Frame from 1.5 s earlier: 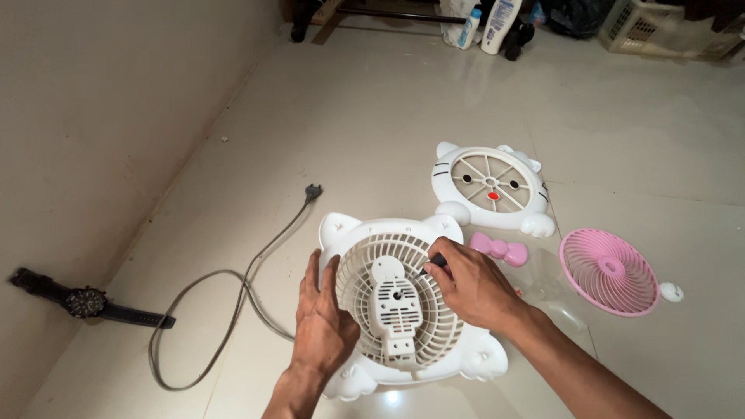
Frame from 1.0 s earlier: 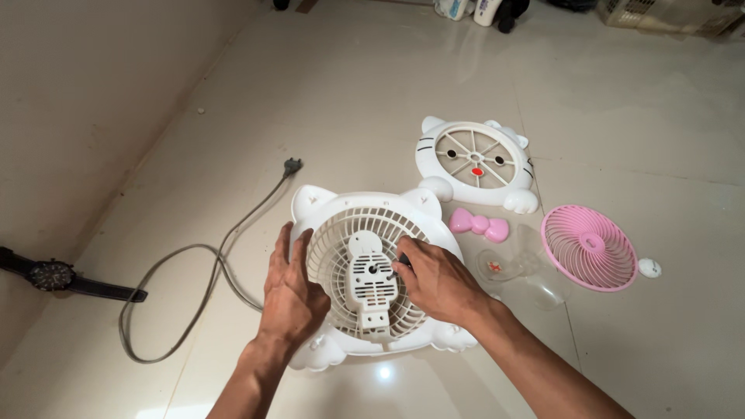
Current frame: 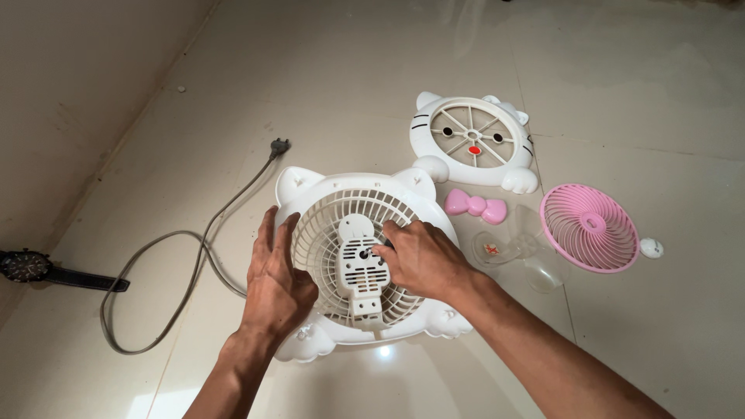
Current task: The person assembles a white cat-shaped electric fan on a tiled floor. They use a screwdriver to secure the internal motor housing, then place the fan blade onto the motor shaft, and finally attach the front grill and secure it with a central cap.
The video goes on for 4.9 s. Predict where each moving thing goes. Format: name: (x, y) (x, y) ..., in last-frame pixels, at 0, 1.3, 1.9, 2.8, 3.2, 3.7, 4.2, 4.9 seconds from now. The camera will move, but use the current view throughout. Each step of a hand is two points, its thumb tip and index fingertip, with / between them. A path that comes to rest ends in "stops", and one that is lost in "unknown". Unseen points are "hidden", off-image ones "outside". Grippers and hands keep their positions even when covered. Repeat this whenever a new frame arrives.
black-handled screwdriver: (387, 248) (354, 247) (340, 254) (347, 253) (344, 256) (336, 258) (341, 258) hidden
white cat-shaped fan body: (365, 258) (354, 258) (347, 259) (344, 259) (345, 258) stops
left hand: (304, 280)/(295, 217) (302, 277)/(285, 215) (302, 275)/(280, 215) (307, 277)/(282, 216) stops
right hand: (377, 250)/(392, 243) (354, 252)/(358, 241) (357, 264)/(342, 248) (348, 254)/(365, 250) (338, 258)/(352, 245) (340, 254)/(349, 249) (342, 247)/(353, 243) (332, 256)/(333, 245)

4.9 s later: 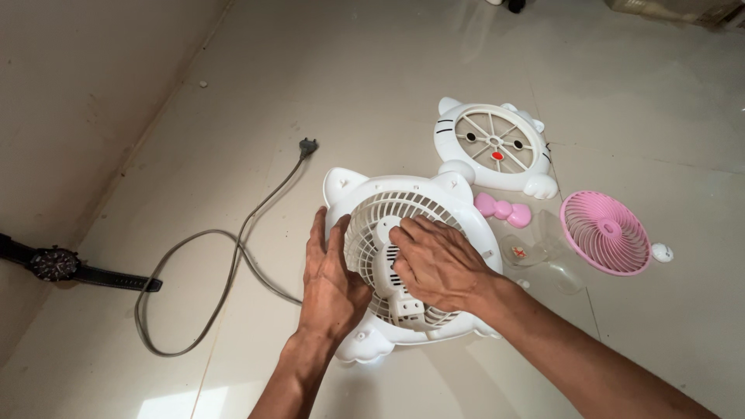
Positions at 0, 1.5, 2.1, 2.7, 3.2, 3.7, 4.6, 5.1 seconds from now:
black-handled screwdriver: hidden (399, 259) (405, 254) (403, 256) (406, 254) (467, 265) (442, 296) (439, 298)
left hand: (362, 279)/(347, 216) (365, 278)/(349, 215) (365, 275)/(349, 213) (369, 276)/(347, 214) (369, 275)/(351, 212) (370, 285)/(352, 233) (384, 307)/(353, 256) (379, 302)/(352, 254)
right hand: (397, 254)/(398, 243) (408, 264)/(410, 253) (402, 257)/(413, 256) (424, 264)/(406, 247) (408, 260)/(411, 248) (462, 272)/(463, 256) (448, 300)/(445, 290) (443, 285)/(443, 283)

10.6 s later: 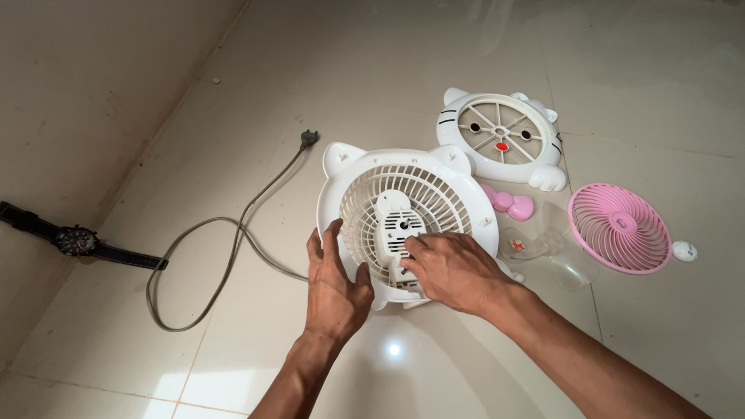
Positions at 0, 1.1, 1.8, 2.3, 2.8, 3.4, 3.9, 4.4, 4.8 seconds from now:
right hand: (415, 267)/(421, 258) (412, 258)/(417, 251) (412, 260)/(421, 252) (412, 257)/(427, 254) (408, 253)/(415, 250) (416, 256)/(416, 248) (416, 250)/(421, 242) (416, 253)/(428, 253) (409, 251)/(425, 246)

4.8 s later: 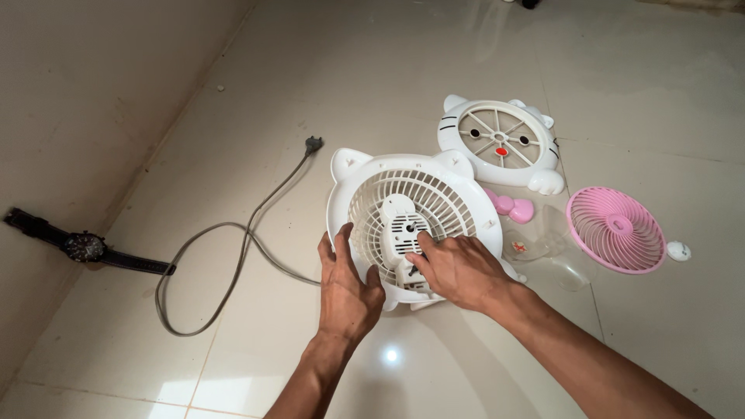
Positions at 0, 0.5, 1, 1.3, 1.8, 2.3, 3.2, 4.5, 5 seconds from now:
black-handled screwdriver: (414, 269) (415, 267) (420, 261) (417, 267) (417, 264) (415, 264) (437, 267) (433, 269) (431, 269)
right hand: (415, 258)/(430, 252) (431, 273)/(416, 258) (416, 263)/(422, 246) (419, 267)/(429, 258) (441, 274)/(422, 259) (412, 265)/(429, 265) (451, 274)/(448, 262) (442, 265)/(436, 258) (437, 265)/(440, 254)

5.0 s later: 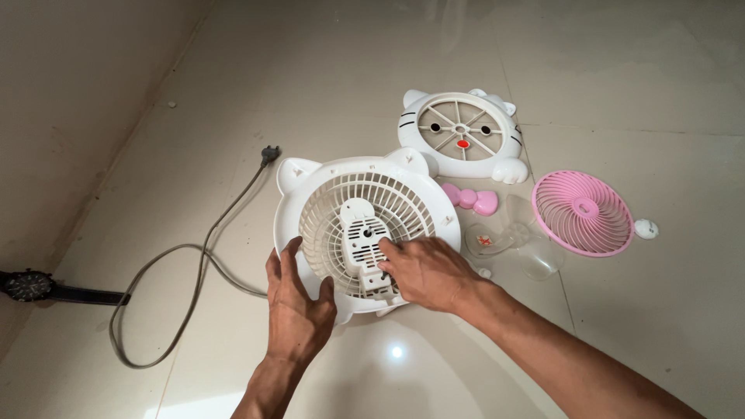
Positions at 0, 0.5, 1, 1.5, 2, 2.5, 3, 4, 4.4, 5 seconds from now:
black-handled screwdriver: (385, 274) (385, 277) (383, 262) (368, 267) (363, 267) (361, 266) (368, 274) (461, 193) (573, 166) (640, 262)
left hand: (329, 283)/(298, 237) (327, 286)/(297, 237) (327, 283)/(293, 236) (322, 280)/(290, 233) (316, 278)/(285, 232) (314, 279)/(284, 232) (323, 282)/(288, 236) (360, 230)/(360, 201) (485, 184)/(491, 173) (579, 262)/(588, 254)
right hand: (390, 269)/(395, 257) (393, 275)/(393, 259) (387, 257)/(393, 246) (374, 263)/(381, 254) (396, 274)/(361, 259) (385, 271)/(370, 259) (379, 273)/(373, 260) (469, 213)/(460, 202) (569, 185)/(566, 158) (648, 276)/(652, 258)

